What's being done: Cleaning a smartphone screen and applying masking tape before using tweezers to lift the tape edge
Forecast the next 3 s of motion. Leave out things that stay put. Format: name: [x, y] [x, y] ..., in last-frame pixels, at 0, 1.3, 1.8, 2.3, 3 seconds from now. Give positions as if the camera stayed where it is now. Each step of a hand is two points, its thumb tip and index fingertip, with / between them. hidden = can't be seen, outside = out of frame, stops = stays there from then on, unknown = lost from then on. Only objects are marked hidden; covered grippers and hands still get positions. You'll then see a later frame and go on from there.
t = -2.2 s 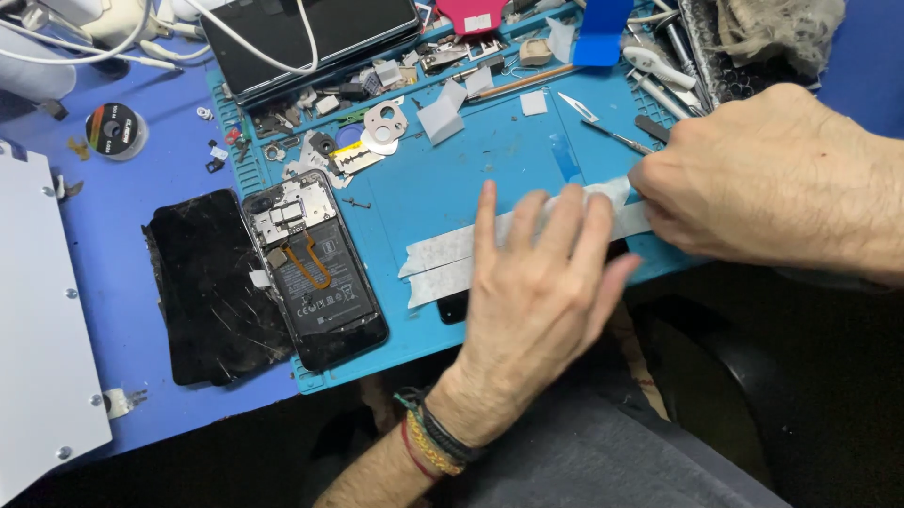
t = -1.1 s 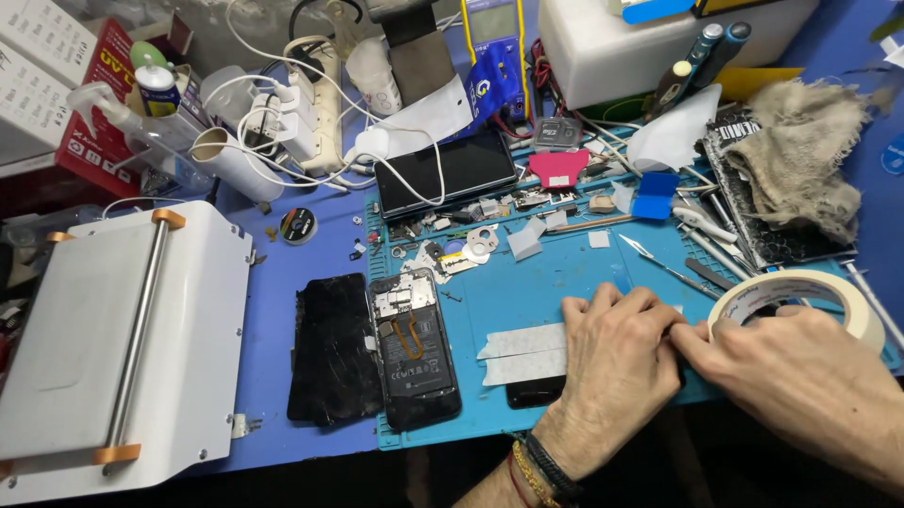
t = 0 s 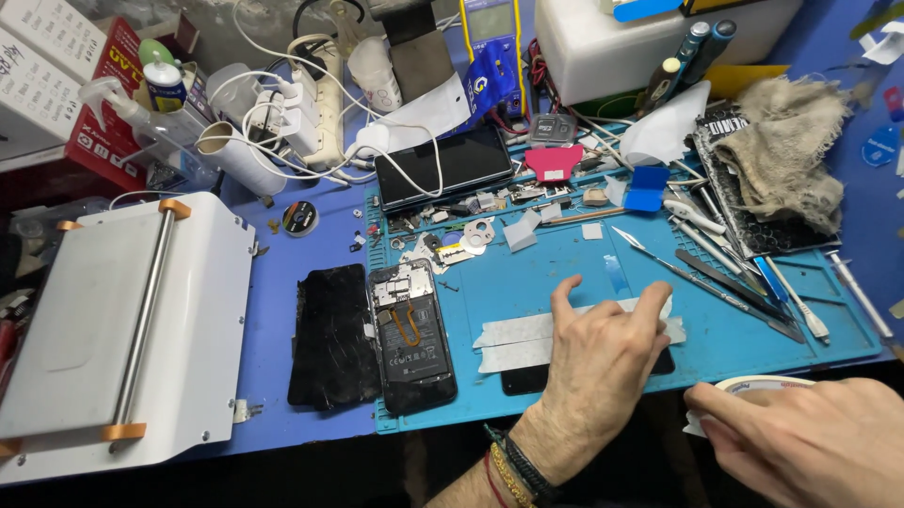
roll of masking tape: [770, 405] [686, 425] [712, 384] [734, 351] hidden
left hand: [659, 338]/[664, 293] [534, 411]/[514, 437] [472, 380]/[454, 412] [480, 379]/[464, 412] [474, 379]/[457, 410]
right hand: [714, 426]/[718, 413] [671, 494]/[601, 411] unknown

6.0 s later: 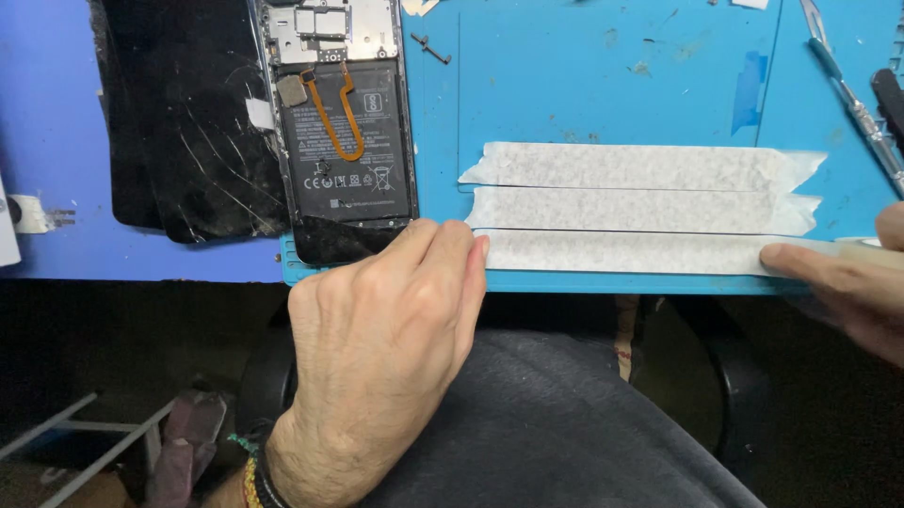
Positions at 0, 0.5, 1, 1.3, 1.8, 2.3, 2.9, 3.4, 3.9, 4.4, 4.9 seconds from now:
left hand: [479, 239]/[444, 286] [480, 236]/[445, 282] [449, 238]/[453, 283] [427, 259]/[450, 284] [445, 285]/[476, 233] [597, 394]/[603, 247] [731, 426]/[770, 253] [834, 472]/[834, 254] [870, 442]/[813, 239] [802, 394]/[819, 245] [751, 375]/[839, 233]

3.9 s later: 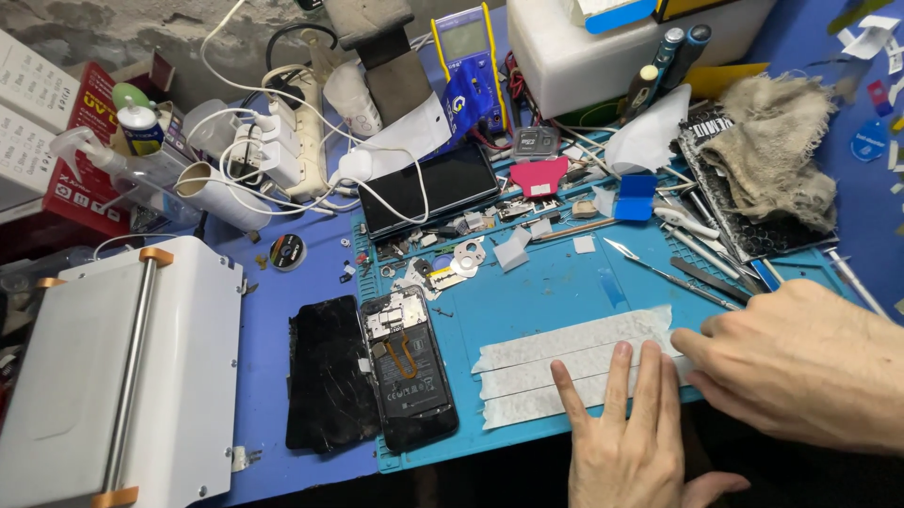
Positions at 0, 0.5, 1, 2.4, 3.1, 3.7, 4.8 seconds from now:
roll of masking tape: hidden [860, 362] hidden hidden [828, 346] [808, 333] outside
left hand: [756, 479]/[663, 358] [746, 473]/[675, 361] [737, 481]/[677, 351] [678, 362]/[660, 381] [698, 354]/[693, 353] [697, 363]/[694, 370] [711, 464]/[738, 434]
right hand: [693, 375]/[714, 358] [730, 358]/[733, 369] [708, 372]/[736, 342] [719, 355]/[772, 371] [738, 368]/[735, 370] [741, 392]/[719, 352] [742, 493]/[709, 457]

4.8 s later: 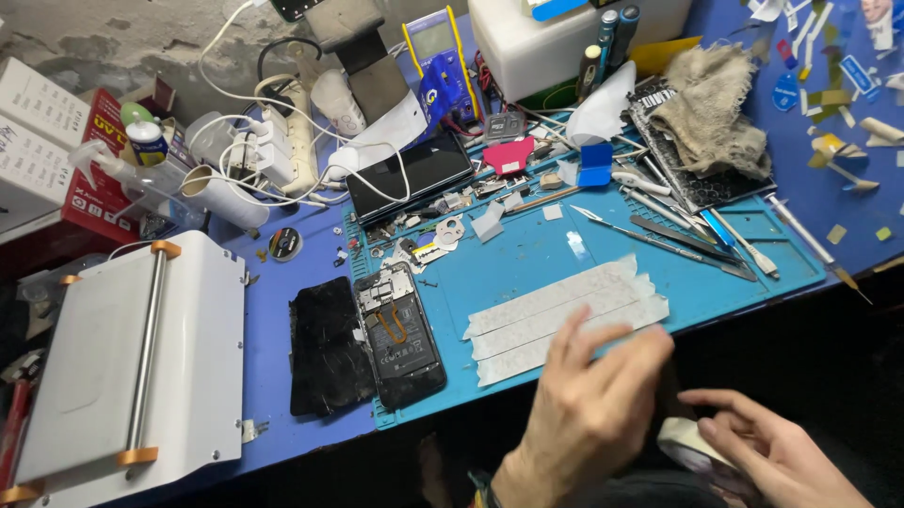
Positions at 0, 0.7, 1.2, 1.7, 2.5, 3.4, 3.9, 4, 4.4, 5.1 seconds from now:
phone screen with masking tape strips: [565, 319] [565, 319] [565, 319] [575, 309] [436, 308] [507, 333] [507, 336] [508, 338] [509, 345] [522, 344]
metal scalpel: hidden hidden hidden hidden hidden hidden hidden hidden [691, 201] [664, 213]
white-handled cleaning brush: [651, 186] [651, 186] [651, 186] [651, 186] [651, 186] [651, 186] [642, 174] [630, 178] [636, 220] [636, 220]
left hand: [644, 369]/[665, 341] [574, 463]/[576, 459] [590, 477]/[599, 458] [610, 340]/[565, 259] [496, 296]/[464, 261] [497, 281]/[523, 275] [493, 288]/[517, 269] [493, 291]/[518, 271] [495, 295]/[520, 276] [505, 295]/[509, 285]

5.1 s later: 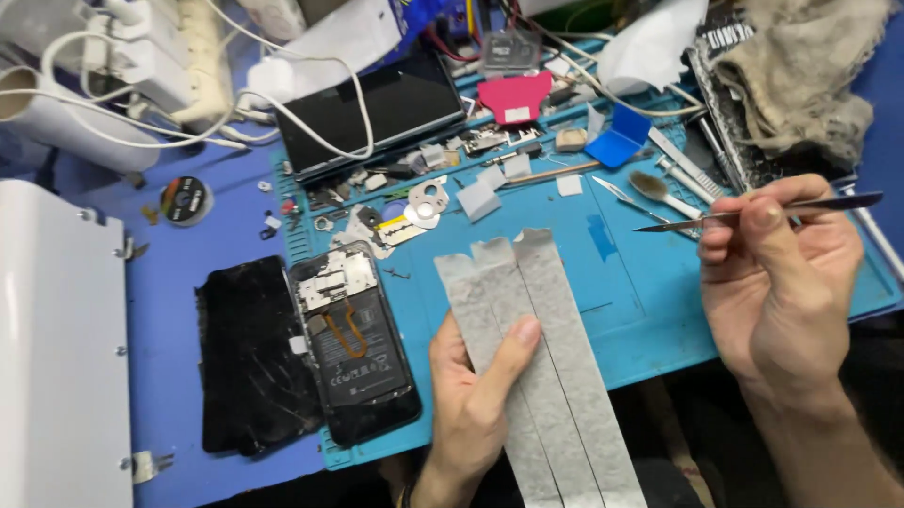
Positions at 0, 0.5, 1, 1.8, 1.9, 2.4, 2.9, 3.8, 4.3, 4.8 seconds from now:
phone screen with masking tape strips: [544, 384] [556, 373] [559, 370] [551, 361] [551, 356] [560, 366] [549, 368] [555, 376] stops
metal scalpel: [763, 213] [705, 247] [692, 257] [718, 259] [712, 251] [715, 264] [678, 233] [638, 263] [640, 263] [643, 257]
left hand: [529, 323]/[532, 301] [560, 324]/[544, 271] [552, 321]/[552, 273] [540, 318]/[539, 269] [538, 317]/[539, 258] [542, 325]/[553, 294] [540, 305]/[550, 274] [549, 323]/[573, 283] [552, 324]/[579, 288] [550, 326]/[572, 277]
right hand: [750, 201]/[766, 204] [720, 232]/[724, 234] [706, 236]/[717, 250] [746, 244]/[732, 243] [748, 250]/[726, 241] [751, 264]/[729, 261] [722, 223]/[693, 231] [669, 227]/[644, 255] [670, 226]/[645, 255] [671, 220]/[647, 247]

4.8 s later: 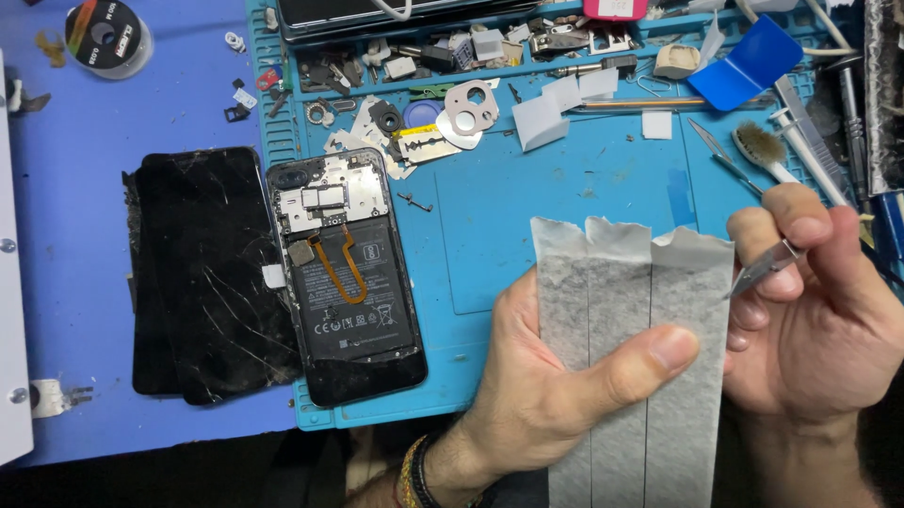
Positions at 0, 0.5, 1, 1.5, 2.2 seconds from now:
right hand: [841, 212]/[807, 244] [840, 218]/[806, 253] [856, 209]/[824, 240] [844, 222]/[810, 255] [870, 220]/[815, 243]

